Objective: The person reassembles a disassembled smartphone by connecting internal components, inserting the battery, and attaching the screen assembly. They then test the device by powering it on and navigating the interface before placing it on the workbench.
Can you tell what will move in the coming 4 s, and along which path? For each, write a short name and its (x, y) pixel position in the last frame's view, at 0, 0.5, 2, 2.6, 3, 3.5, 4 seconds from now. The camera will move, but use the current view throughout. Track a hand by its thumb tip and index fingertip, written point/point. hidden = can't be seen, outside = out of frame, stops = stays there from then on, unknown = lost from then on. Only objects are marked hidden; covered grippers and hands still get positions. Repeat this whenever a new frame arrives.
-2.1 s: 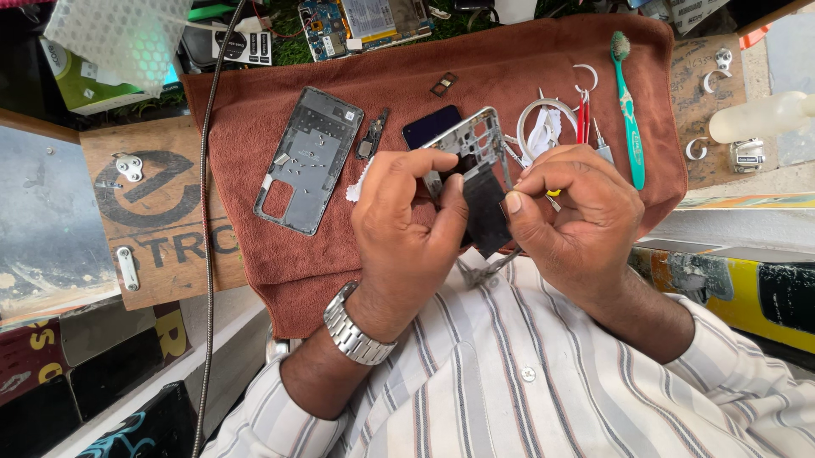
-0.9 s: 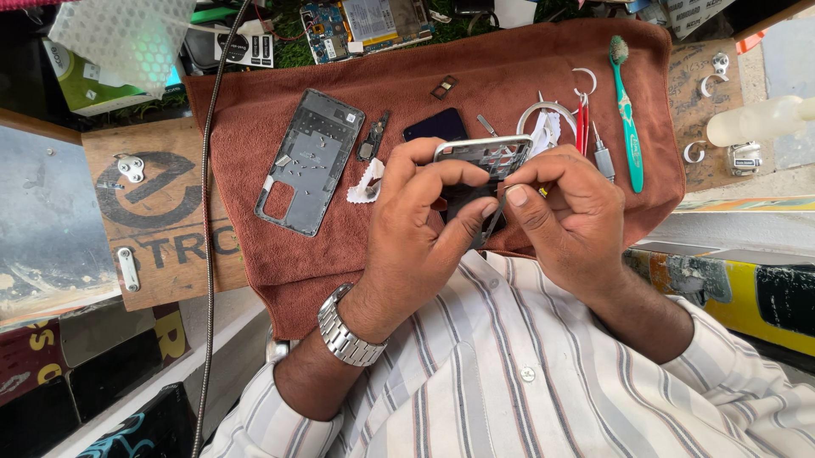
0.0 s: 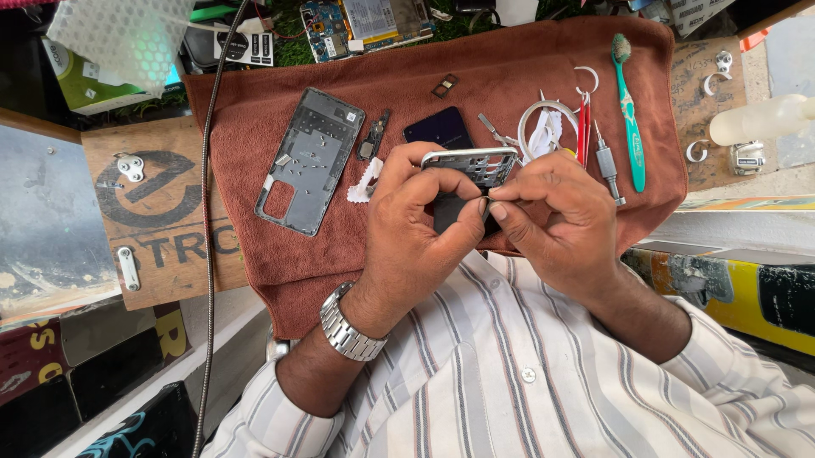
silver phone midframe with black sheet: (471, 186) (448, 200) (386, 203) (618, 79) (602, 114) stops
left hand: (478, 205)/(470, 192) (400, 168)/(430, 144) (297, 136)/(341, 152) (330, 133)/(315, 143) (343, 131)/(350, 146) (375, 144)/(345, 121) (375, 146)/(346, 122)
right hand: (496, 205)/(503, 194) (530, 113)/(533, 113) (475, 233)/(473, 215) (649, 123)/(654, 117) (619, 148)/(631, 146) (472, 228)/(465, 195) (480, 225)/(473, 193)

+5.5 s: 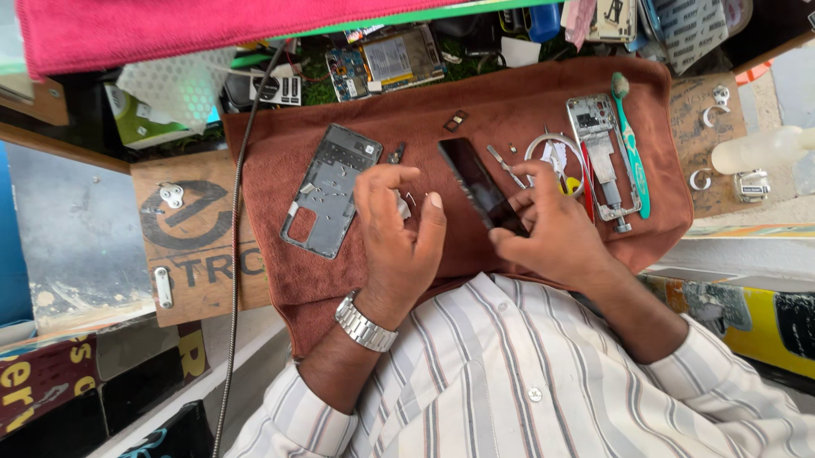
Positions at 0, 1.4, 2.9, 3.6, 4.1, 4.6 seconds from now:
black smartphone without back cover: (484, 191) (492, 142) (506, 157) (486, 149) (498, 154) (503, 158)
left hand: (433, 198)/(415, 173) (423, 124)/(532, 114) (447, 127)/(537, 119) (428, 127)/(508, 101) (443, 126)/(524, 107) (450, 127)/(539, 120)
right hand: (500, 237)/(519, 173) (506, 250)/(533, 200) (510, 243)/(549, 179) (505, 247)/(522, 213) (508, 240)/(526, 185) (504, 246)/(526, 186)

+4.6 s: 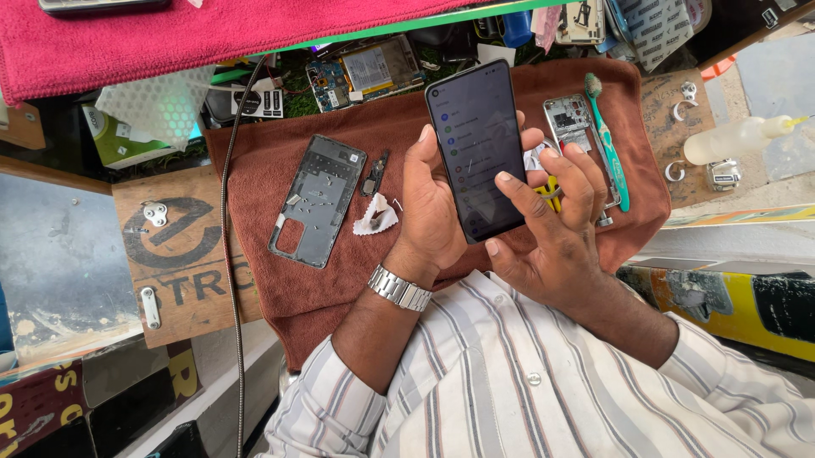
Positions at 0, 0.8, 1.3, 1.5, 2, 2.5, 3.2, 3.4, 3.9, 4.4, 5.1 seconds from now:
black smartphone without back cover: (478, 151) (478, 151) (478, 151) (478, 152) (478, 151) (478, 152) (476, 153) (501, 169) (501, 186) (501, 184) (475, 195)
left hand: (425, 125)/(512, 113) (424, 125)/(510, 111) (424, 129)/(505, 110) (425, 127)/(506, 114) (424, 127)/(510, 112) (422, 126)/(507, 110) (425, 131)/(504, 117) (453, 134)/(510, 133) (363, 26)/outside (363, 19)/outside (395, 119)/(515, 127)
right hand: (486, 240)/(504, 179) (488, 241)/(502, 195) (494, 231)/(520, 179) (496, 229)/(525, 177) (494, 227)/(531, 163) (495, 227)/(527, 172) (518, 212)/(523, 170) (559, 200)/(502, 172) (569, 194)/(496, 177) (564, 195)/(495, 173) (501, 223)/(480, 197)

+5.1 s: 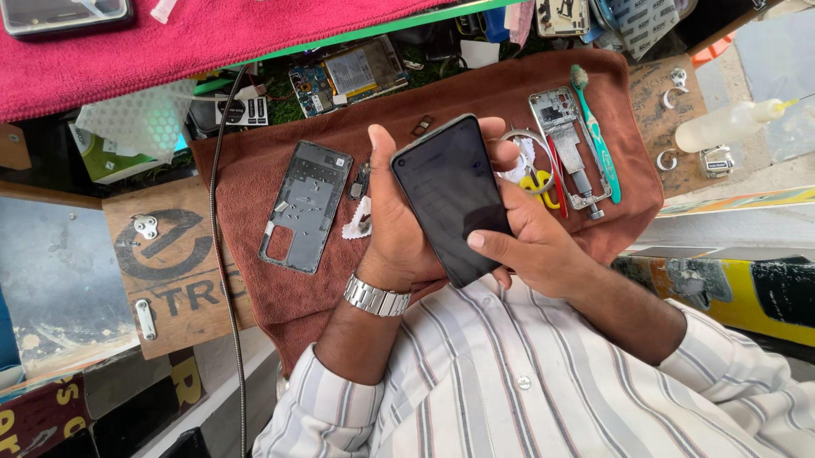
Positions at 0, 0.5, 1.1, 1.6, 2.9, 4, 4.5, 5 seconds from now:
black smartphone without back cover: (455, 200) (441, 192) (447, 192) (456, 196) (452, 182) (415, 199) (417, 196) (416, 191)
left hand: (368, 129)/(489, 131) (334, 122)/(470, 122) (346, 123)/(475, 125) (363, 129)/(489, 131) (415, 134)/(448, 112) (313, 169)/(423, 124) (312, 161)/(406, 126) (317, 160)/(400, 120)
right hand: (484, 227)/(464, 200) (521, 203)/(467, 213) (510, 214)/(472, 209) (493, 220)/(470, 217) (474, 269)/(484, 186) (457, 317)/(512, 222) (465, 302)/(512, 231) (478, 279)/(488, 243)

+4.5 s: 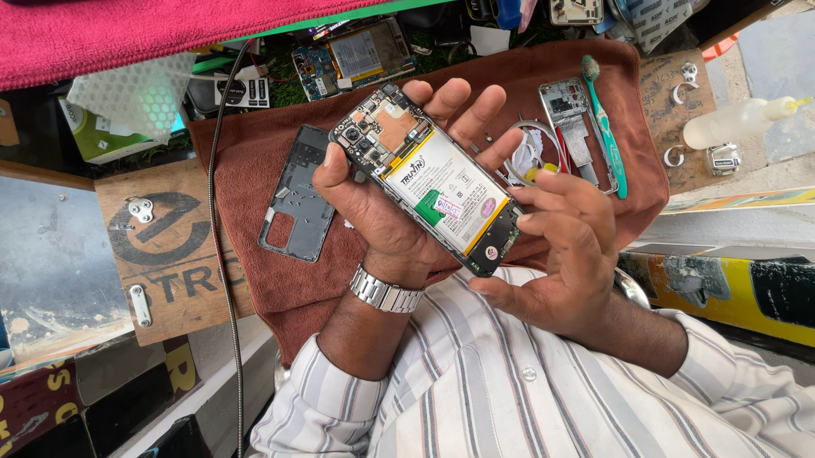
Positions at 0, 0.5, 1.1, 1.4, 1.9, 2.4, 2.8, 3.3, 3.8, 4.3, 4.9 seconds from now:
black smartphone without back cover: (430, 181) (429, 176) (433, 169) (458, 136) (469, 131) (467, 134) (456, 141) (470, 136) (471, 132) (491, 115) (488, 115)
left hand: (323, 141)/(423, 106) (327, 140)/(415, 101) (349, 137)/(407, 106) (402, 118)/(418, 96) (490, 148)/(438, 91) (490, 157)/(427, 91) (494, 140)/(426, 100) (473, 140)/(433, 93) (472, 153)/(437, 90) (488, 172)/(461, 81) (448, 141)/(467, 95)
right hand: (476, 290)/(526, 219) (489, 267)/(501, 230) (506, 247)/(508, 215) (551, 184)/(529, 185) (560, 173)/(501, 168) (557, 175)/(503, 172) (549, 184)/(514, 179) (550, 170)/(495, 168) (551, 167)/(498, 167) (567, 162)/(512, 160) (569, 166)/(503, 164)

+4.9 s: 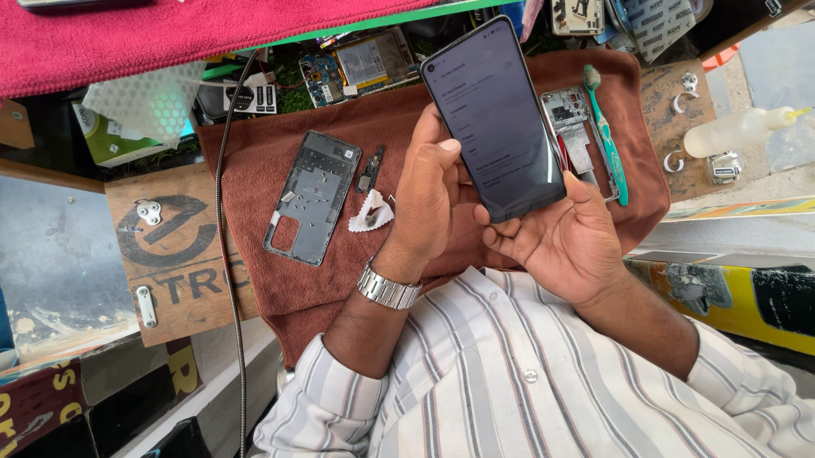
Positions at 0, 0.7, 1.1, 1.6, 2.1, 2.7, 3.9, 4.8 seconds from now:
black smartphone without back cover: (493, 120) (478, 131) (476, 132) (479, 130) (478, 129) (478, 130) (474, 133) (451, 194)
left hand: (453, 145)/(472, 100) (506, 154)/(466, 107) (491, 162)/(460, 104) (467, 133)/(461, 102) (472, 144)/(460, 103) (504, 156)/(464, 106) (468, 126)/(458, 106) (219, 90)/(219, 84)
right hand: (572, 171)/(507, 168) (558, 184)/(516, 177) (555, 188)/(521, 182) (557, 181)/(508, 173) (559, 176)/(509, 169) (561, 181)/(524, 176) (551, 185)/(537, 189) (486, 260)/(499, 239)

